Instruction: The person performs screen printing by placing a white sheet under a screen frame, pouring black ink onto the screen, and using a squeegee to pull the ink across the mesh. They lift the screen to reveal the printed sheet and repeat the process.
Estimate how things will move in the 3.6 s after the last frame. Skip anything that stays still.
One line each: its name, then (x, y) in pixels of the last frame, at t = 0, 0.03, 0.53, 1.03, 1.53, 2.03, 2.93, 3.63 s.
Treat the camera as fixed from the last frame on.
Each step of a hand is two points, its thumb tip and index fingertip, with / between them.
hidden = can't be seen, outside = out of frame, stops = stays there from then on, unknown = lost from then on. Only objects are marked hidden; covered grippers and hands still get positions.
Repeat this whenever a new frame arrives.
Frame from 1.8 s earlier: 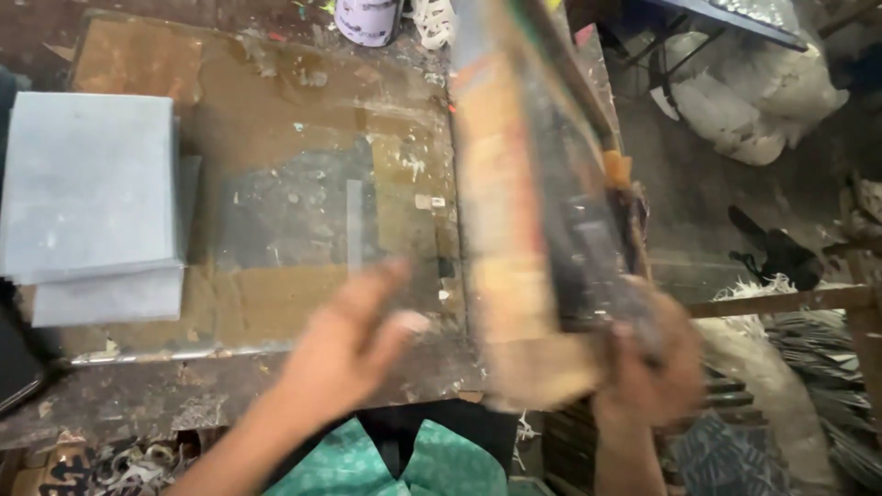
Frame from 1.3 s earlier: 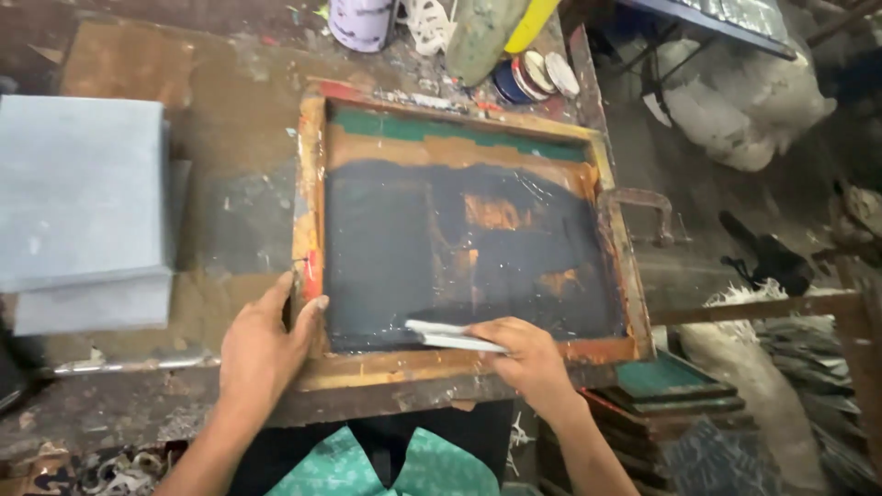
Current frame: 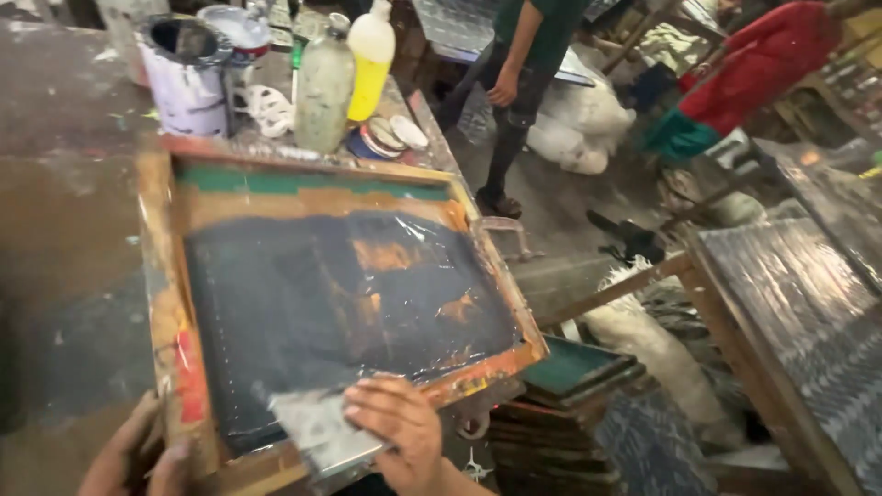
wooden screen printing frame: (338, 296) (343, 285) (387, 239) (445, 225) (479, 216) (496, 248) (351, 309) (352, 293)
metal squeegee: (328, 430) (342, 418) (470, 326) (547, 299) (593, 282) (594, 290) (408, 381) (270, 344)
translucent plastic sheet: hidden hidden hidden hidden (57, 364) (264, 308) hidden hidden
left hand: (178, 439)/(161, 396) (183, 425)/(177, 384) (275, 363)/(274, 350) outside (127, 461)/(131, 402) (359, 389)/(325, 332) (213, 418)/(163, 401) (263, 383)/(249, 353)
right hand: (368, 440)/(350, 412) (384, 435)/(365, 403) (476, 352)/(491, 333) unknown

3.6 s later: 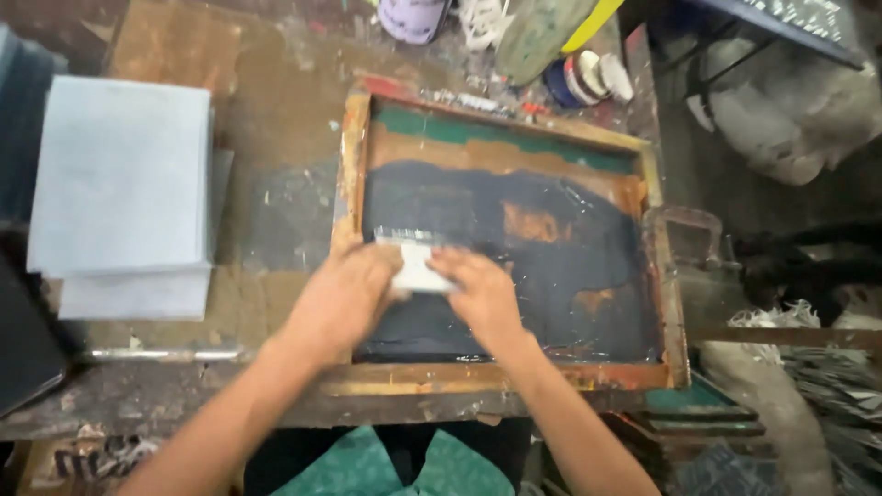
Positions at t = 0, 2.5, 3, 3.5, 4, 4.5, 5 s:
wooden screen printing frame: (503, 245) (668, 222) (633, 229) (594, 237) (549, 247) (487, 261) (503, 254)
metal squeegee: (416, 265) (786, 336) (720, 330) (661, 324) (607, 319) (605, 247) (567, 314)
translucent plastic sheet: hidden (391, 255) (439, 267) (424, 246) hidden hidden hidden
left hand: (402, 299)/(399, 267) (450, 345)/(433, 282) (493, 386)/(478, 315) (484, 352)/(468, 284) (370, 289)/(375, 246) (328, 279)/(321, 256) (347, 300)/(319, 267)
right hand: (454, 297)/(433, 264) (751, 385)/(763, 375) unknown

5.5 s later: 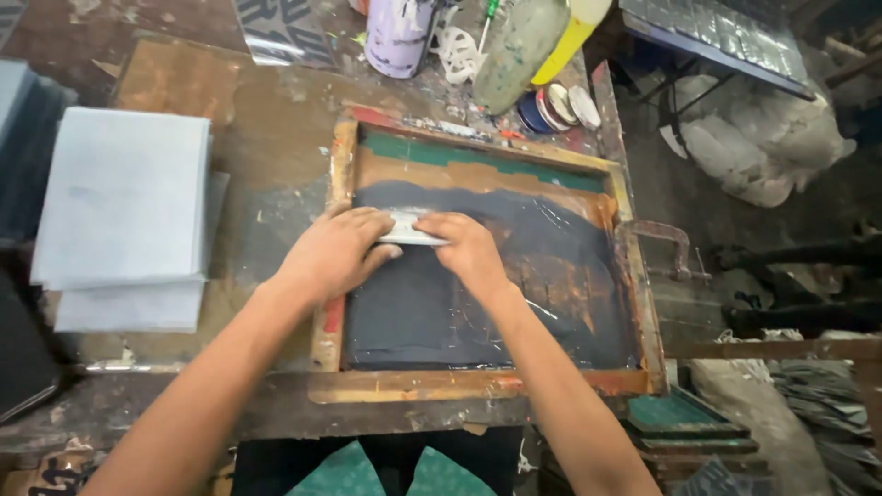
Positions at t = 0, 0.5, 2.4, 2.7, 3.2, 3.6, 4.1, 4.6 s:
wooden screen printing frame: (485, 259) (485, 259) hidden (617, 219) (656, 241) (489, 241) (486, 250) (486, 250)
metal squeegee: (408, 227) (405, 377) hidden (724, 320) (757, 322) (504, 323) (414, 256) (405, 362)
translucent plastic sheet: hidden hidden (180, 228) (372, 235) (400, 267) hidden hidden hidden
left hand: (390, 249)/(385, 220) (383, 418)/(373, 370) (226, 302)/(225, 250) (432, 322)/(414, 263) (457, 399)/(448, 330) (332, 294)/(328, 267) (383, 254)/(371, 224) (378, 394)/(380, 359)
right hand: (441, 256)/(421, 231) (447, 402)/(418, 367) unknown

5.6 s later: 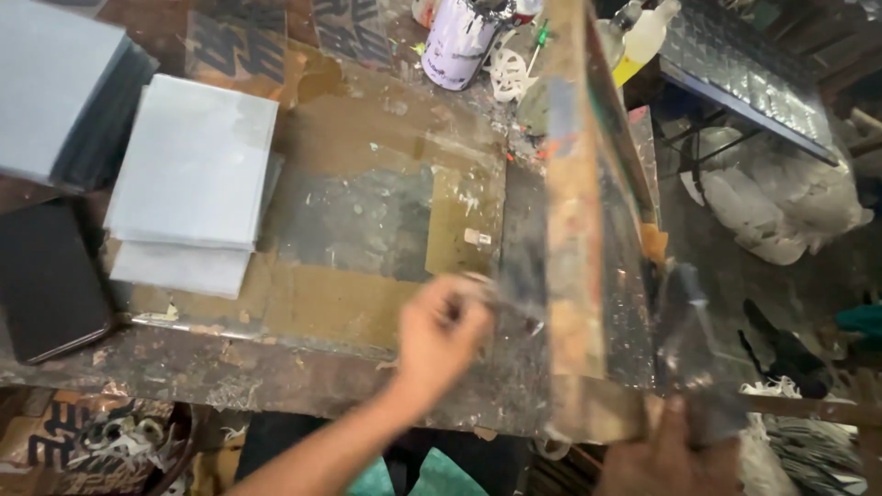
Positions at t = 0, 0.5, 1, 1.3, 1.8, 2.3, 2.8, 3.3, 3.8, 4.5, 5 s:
wooden screen printing frame: (604, 234) (624, 248) (644, 261) (656, 269) (653, 281) (493, 267) (490, 269) (508, 273) (508, 273) (551, 249) hidden
metal squeegee: (696, 351) (722, 359) (748, 366) (765, 371) (764, 359) (633, 326) (554, 307) (452, 270) (427, 357) (558, 358) hidden
translucent plastic sheet: (517, 269) (366, 140) (350, 67) (350, 67) (350, 67) (350, 67) hidden hidden hidden hidden hidden
translucent plastic sheet: hidden hidden (329, 209) (428, 242) (441, 269) hidden hidden hidden hidden hidden (444, 223)
left hand: (476, 304)/(478, 297) (278, 185)/(273, 188) (308, 300)/(324, 257) (462, 338)/(456, 281) (471, 398)/(469, 329) (353, 281)/(350, 259) (359, 293)/(341, 267) (421, 257)/(414, 229) (402, 380)/(405, 347) (415, 323)/(414, 274) (379, 260)/(378, 256)

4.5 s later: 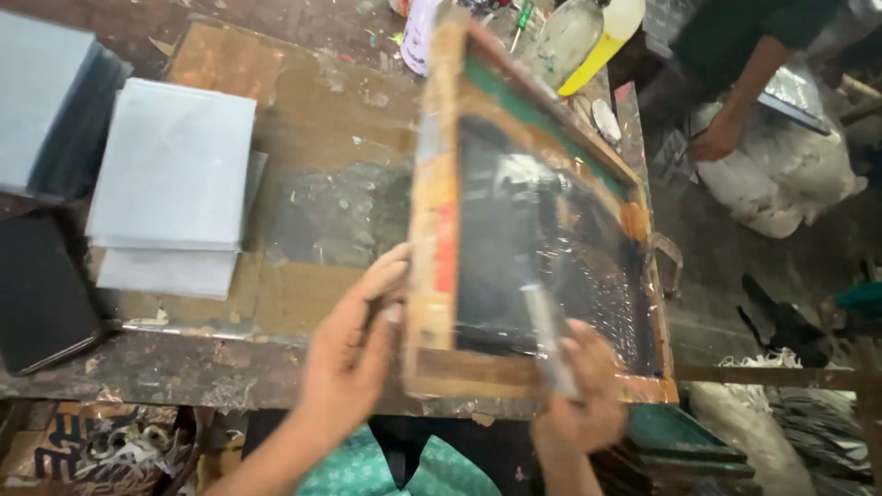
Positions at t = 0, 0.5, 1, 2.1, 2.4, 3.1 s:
wooden screen printing frame: (540, 234) hidden hidden (590, 251) (506, 248) (501, 248)
metal squeegee: (549, 342) hidden hidden (684, 327) (482, 335) (424, 245)
translucent plastic sheet: hidden (428, 210) (199, 20) stops
translucent plastic sheet: hidden hidden (195, 137) (356, 4) stops
left hand: (402, 314)/(398, 266) (367, 255)/(365, 250) (249, 249)/(221, 195) (458, 372)/(453, 316) (359, 277)/(359, 255) (413, 274)/(412, 246)

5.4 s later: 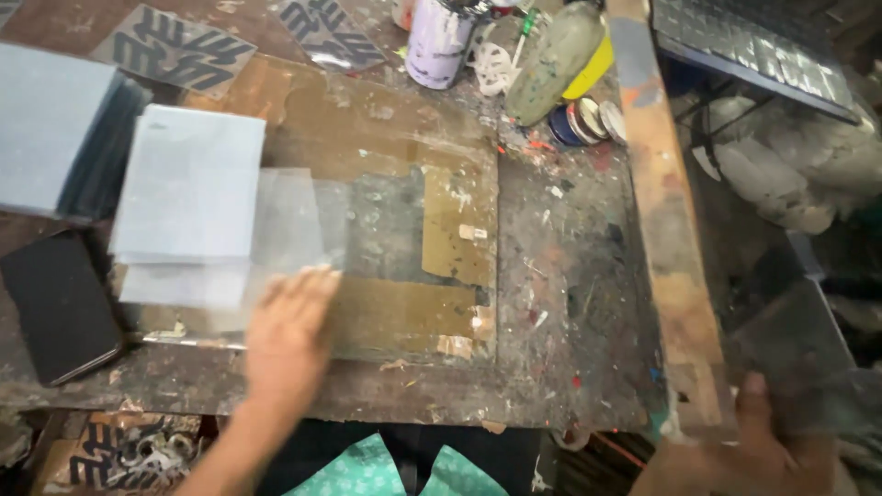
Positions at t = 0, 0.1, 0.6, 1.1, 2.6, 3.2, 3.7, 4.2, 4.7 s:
wooden screen printing frame: (675, 227) (656, 221) (696, 231) (678, 236) (501, 268) (496, 268) (514, 264) (508, 242) (503, 259)
metal squeegee: (786, 338) (789, 334) (818, 346) (802, 327) (537, 265) (531, 284) (471, 323) (428, 280) (436, 367)
translucent plastic sheet: (306, 248) (331, 262) (249, 83) (408, 269) hidden hidden hidden hidden hidden
translucent plastic sheet: (276, 231) (288, 247) (222, 99) (192, 188) stops
left hand: (321, 319)/(332, 271) (346, 330)/(363, 280) (166, 66)/(189, 40) (462, 348)/(449, 287) (354, 281)/(351, 259) (345, 289)/(341, 270) (382, 290)/(368, 259) (405, 312)/(408, 279) (353, 322)/(332, 287)
right hand: (740, 473)/(752, 441) (751, 373)/(760, 350) (750, 378)/(749, 370) (711, 386)/(747, 390) (544, 283)/(550, 283) (542, 303)/(548, 295) (505, 347)/(490, 315) (463, 310)/(442, 278) (470, 391)/(452, 358)

